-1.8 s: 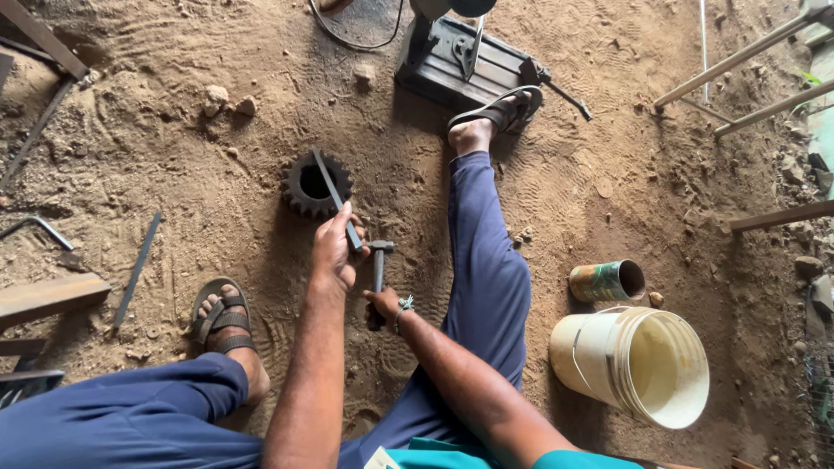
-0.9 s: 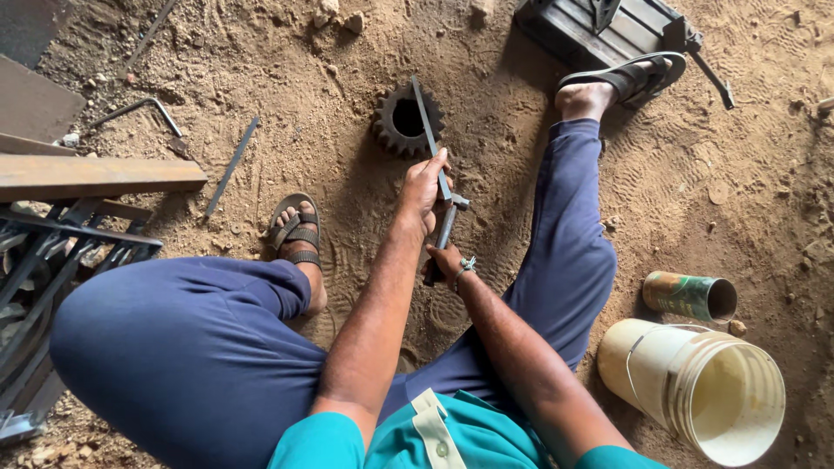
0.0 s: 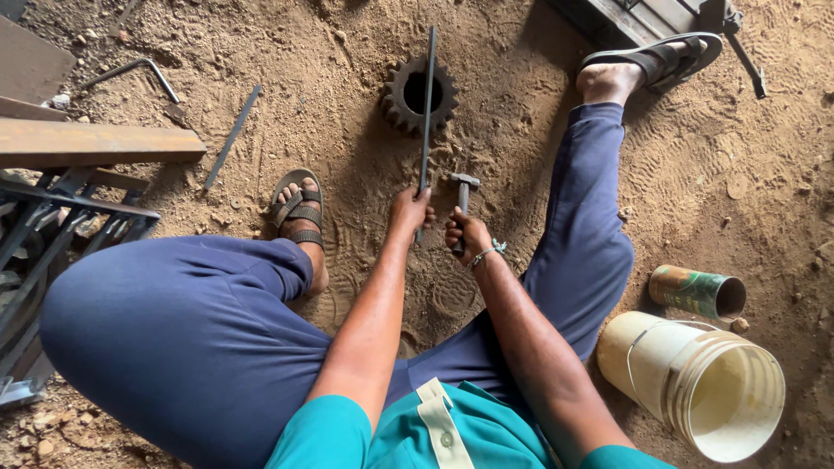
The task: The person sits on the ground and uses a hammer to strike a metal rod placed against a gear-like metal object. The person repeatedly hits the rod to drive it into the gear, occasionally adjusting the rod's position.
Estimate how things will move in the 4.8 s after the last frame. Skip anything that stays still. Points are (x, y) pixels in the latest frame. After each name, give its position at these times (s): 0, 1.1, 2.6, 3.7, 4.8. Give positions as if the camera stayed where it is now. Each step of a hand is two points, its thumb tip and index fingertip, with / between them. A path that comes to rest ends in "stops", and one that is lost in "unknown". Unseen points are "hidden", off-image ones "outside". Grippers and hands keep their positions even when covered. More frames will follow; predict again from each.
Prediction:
small steel hammer: (463, 208) (445, 105) (437, 194) (436, 199) (451, 176)
long thin metal rod: (426, 134) (427, 103) (423, 102) (422, 110) (429, 101)
left hand: (427, 192)/(427, 194) (407, 185)/(412, 198) (416, 185)/(417, 190) (416, 196)/(409, 199) (425, 159)/(433, 149)
right hand: (459, 207)/(454, 216) (455, 161)/(455, 156) (441, 233)/(451, 227) (433, 234)/(443, 229) (433, 222)/(435, 220)

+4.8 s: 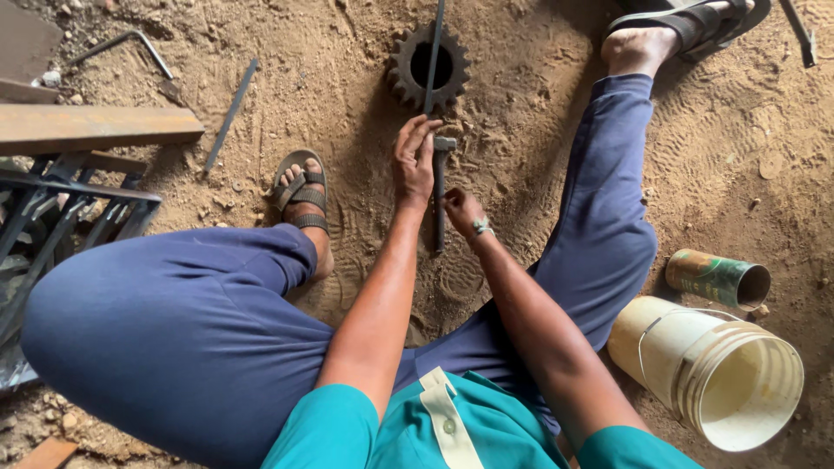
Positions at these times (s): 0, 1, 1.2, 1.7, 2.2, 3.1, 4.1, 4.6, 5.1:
long thin metal rod: (433, 72) (447, 103) stops
left hand: (429, 136)/(438, 125) (538, 164)/(573, 146) (507, 227)/(551, 195) (443, 285)/(493, 235) (433, 263)/(472, 212) (418, 258)/(462, 205) (421, 259)/(461, 208) (428, 265)/(467, 209) (428, 264)/(468, 207)
right hand: (441, 200)/(443, 198) (576, 160)/(572, 139) (564, 204)/(554, 189) (503, 251)/(489, 224) (474, 230)/(460, 212) (464, 225)/(451, 208) stops

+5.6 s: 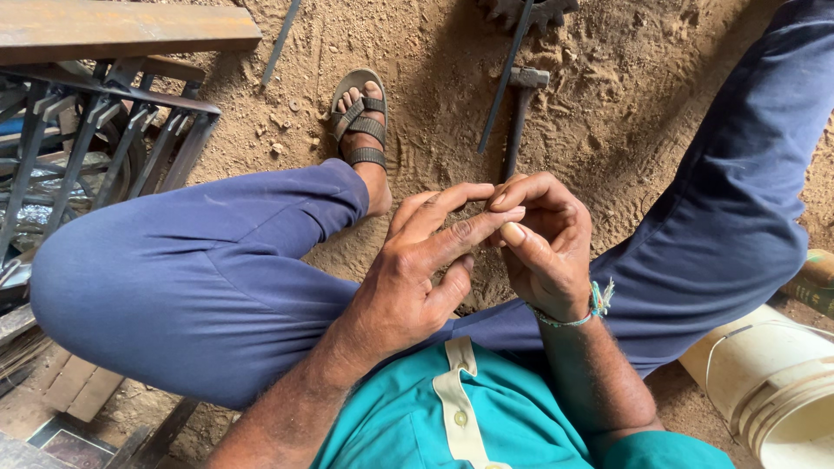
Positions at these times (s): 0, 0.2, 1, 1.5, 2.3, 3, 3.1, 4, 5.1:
left hand: (459, 266)/(514, 212) (460, 266)/(515, 211) (458, 264)/(515, 213) (458, 262)/(515, 213) (457, 264)/(516, 215) (457, 263)/(518, 215) (458, 264)/(519, 216) (491, 286)/(480, 251) (508, 305)/(498, 269)
right hand: (511, 228)/(507, 203) (514, 229)/(506, 203) (526, 226)/(512, 206) (529, 225)/(512, 210) (526, 231)/(514, 209) (525, 230)/(514, 208) (526, 231)/(515, 206) (556, 224)/(530, 201) (547, 195)/(533, 180)

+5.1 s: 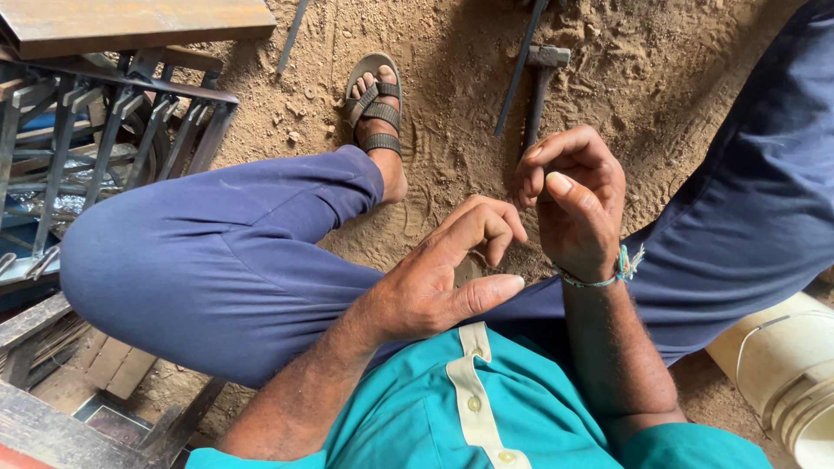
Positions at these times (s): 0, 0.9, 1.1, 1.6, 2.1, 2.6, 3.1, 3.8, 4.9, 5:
small steel hammer: (537, 104) (537, 104) (537, 104) (537, 104) (537, 104) (537, 104) (529, 115) (544, 125) (543, 80) (547, 77)
left hand: (515, 290)/(506, 255) (500, 284)/(492, 274) (501, 286)/(497, 272) (501, 286)/(503, 277) (501, 276)/(513, 280) (494, 267)/(506, 268) (489, 226)/(492, 229) (478, 201)/(480, 186) stops
right hand: (556, 179)/(542, 164) (552, 171)/(541, 159) (551, 173)/(541, 159) (549, 171)/(540, 157) (546, 168)/(536, 150) (522, 122)/(517, 118) (508, 163)/(537, 155) (529, 127)/(522, 140) (517, 123)/(529, 114) (520, 115)/(537, 106)

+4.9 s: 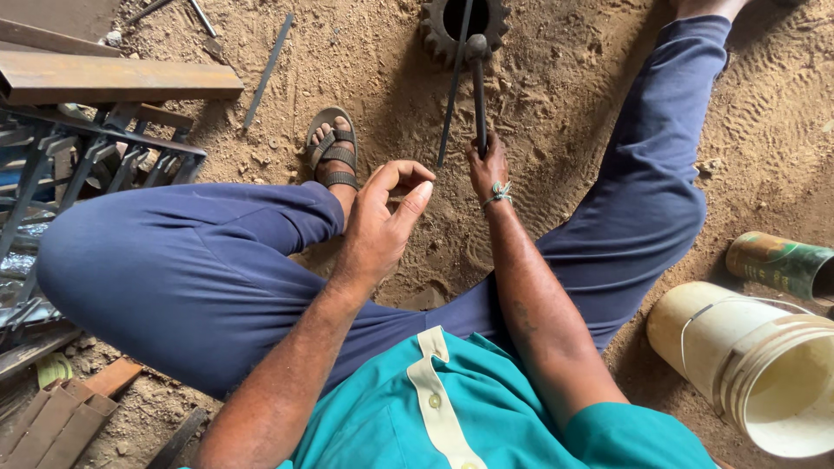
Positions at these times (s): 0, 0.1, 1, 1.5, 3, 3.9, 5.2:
small steel hammer: (480, 99) (479, 93) (357, 207) (362, 207) (411, 231) (408, 224) (382, 297)
left hand: (429, 188)/(430, 179) (428, 188)/(429, 179) (338, 169)/(366, 141) (350, 164)/(373, 152) (381, 164)/(403, 171) (387, 167)/(405, 162) (410, 190)/(418, 174)
right hand: (469, 146)/(478, 139) (470, 138)/(484, 130) (440, 273)/(443, 237) (443, 270)/(432, 248) (440, 242)/(402, 263) (447, 239)/(407, 259) (415, 277)/(411, 262)

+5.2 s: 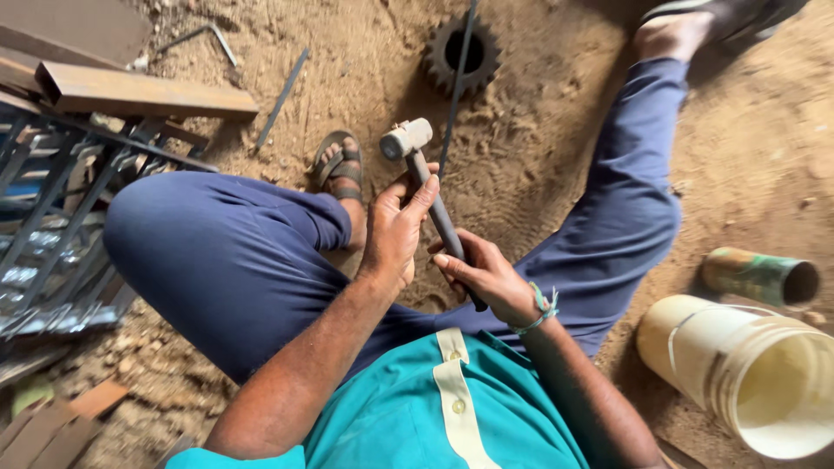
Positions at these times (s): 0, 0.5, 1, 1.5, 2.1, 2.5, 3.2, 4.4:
small steel hammer: (438, 208) (490, 204) (487, 168) (777, 44) (695, 78) (658, 109) (623, 122) (606, 134)
long thin metal rod: (457, 86) (457, 86) (457, 86) (478, 70) (466, 75) (473, 78) (472, 74) (486, 79)
left hand: (433, 181)/(439, 170) (476, 186)/(493, 163) (454, 162)/(473, 128) (494, 63)/(494, 56) (479, 115)/(468, 115) (479, 117)/(479, 131) (480, 94)/(481, 112) (488, 94)/(494, 109)
right hand: (436, 259)/(429, 251) (499, 278)/(498, 255) (542, 259)/(551, 205) (719, 151)/(711, 164) (655, 113)/(675, 153) (617, 145)/(629, 166) (594, 152)/(614, 177) (593, 166)/(606, 180)

